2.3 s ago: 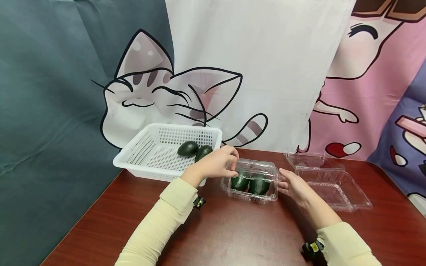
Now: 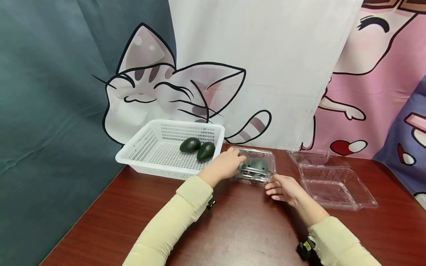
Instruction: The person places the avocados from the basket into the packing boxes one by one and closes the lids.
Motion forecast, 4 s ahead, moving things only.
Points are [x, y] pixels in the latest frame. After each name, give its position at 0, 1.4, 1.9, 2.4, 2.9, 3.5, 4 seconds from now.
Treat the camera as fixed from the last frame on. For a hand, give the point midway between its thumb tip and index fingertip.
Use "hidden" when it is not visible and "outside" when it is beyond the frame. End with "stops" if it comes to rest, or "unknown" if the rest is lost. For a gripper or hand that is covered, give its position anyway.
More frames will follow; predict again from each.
clear plastic clamshell box: [253, 166] [245, 153] stops
clear plastic clamshell box: [331, 181] [331, 181] [331, 181] [312, 179] [299, 178] stops
left hand: [242, 169] [233, 148] [217, 143] [216, 143] [213, 143] [206, 140] [203, 139]
right hand: [270, 180] [316, 136] unknown

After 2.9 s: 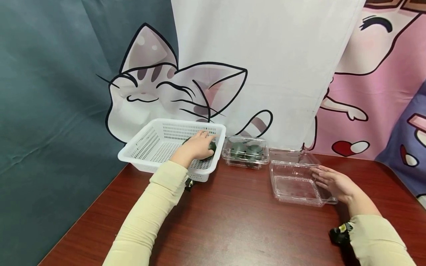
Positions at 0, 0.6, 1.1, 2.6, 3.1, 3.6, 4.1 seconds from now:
dark green avocado: [210, 150] [210, 150] [210, 150] [210, 146] [211, 143] [211, 135] [217, 128]
left hand: [214, 143] [207, 139] [204, 139] [210, 149] [211, 146] [212, 137] [217, 130]

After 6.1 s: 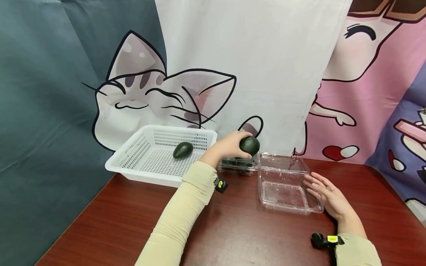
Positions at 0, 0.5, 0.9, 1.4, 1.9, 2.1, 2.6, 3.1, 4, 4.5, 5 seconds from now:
dark green avocado: [249, 146] [259, 152] [263, 155] [271, 158] [278, 171] [279, 174] [279, 179] [279, 187] [279, 190] [281, 191] [282, 192]
left hand: [253, 146] [263, 153] [267, 155] [274, 159] [281, 171] [281, 175] [286, 179] [284, 184] [285, 190] stops

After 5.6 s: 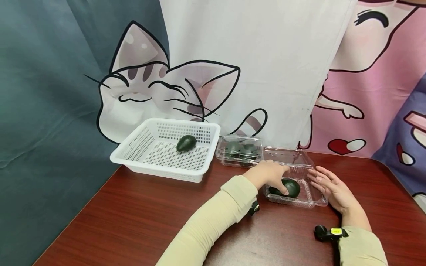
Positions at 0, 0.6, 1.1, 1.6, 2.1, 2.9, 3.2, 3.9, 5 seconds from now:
dark green avocado: [186, 143] [186, 143] [186, 143] [186, 143] [189, 145] [192, 143] [193, 143] [191, 142] [197, 125]
left hand: [290, 184] [267, 153] [223, 122] [194, 128] [193, 137] [191, 143] [191, 144] [189, 143] [197, 125]

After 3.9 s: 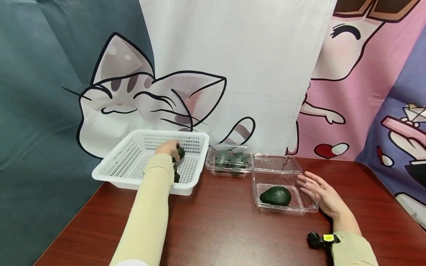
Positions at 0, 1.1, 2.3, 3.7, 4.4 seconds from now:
dark green avocado: [179, 152] [184, 134] [202, 129] [218, 129] [229, 131]
left hand: [178, 153] [185, 134] [202, 127] [218, 128] [229, 130]

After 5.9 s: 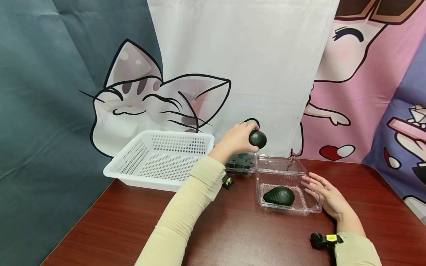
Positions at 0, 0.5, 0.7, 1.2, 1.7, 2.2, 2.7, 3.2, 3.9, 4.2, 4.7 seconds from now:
dark green avocado: [258, 140] [264, 144] [268, 146] [278, 151] [283, 156] [289, 165] [301, 180] [305, 187] [301, 195] stops
left hand: [259, 140] [266, 144] [270, 146] [280, 151] [285, 157] [292, 167] [303, 183] [305, 189] [303, 197] stops

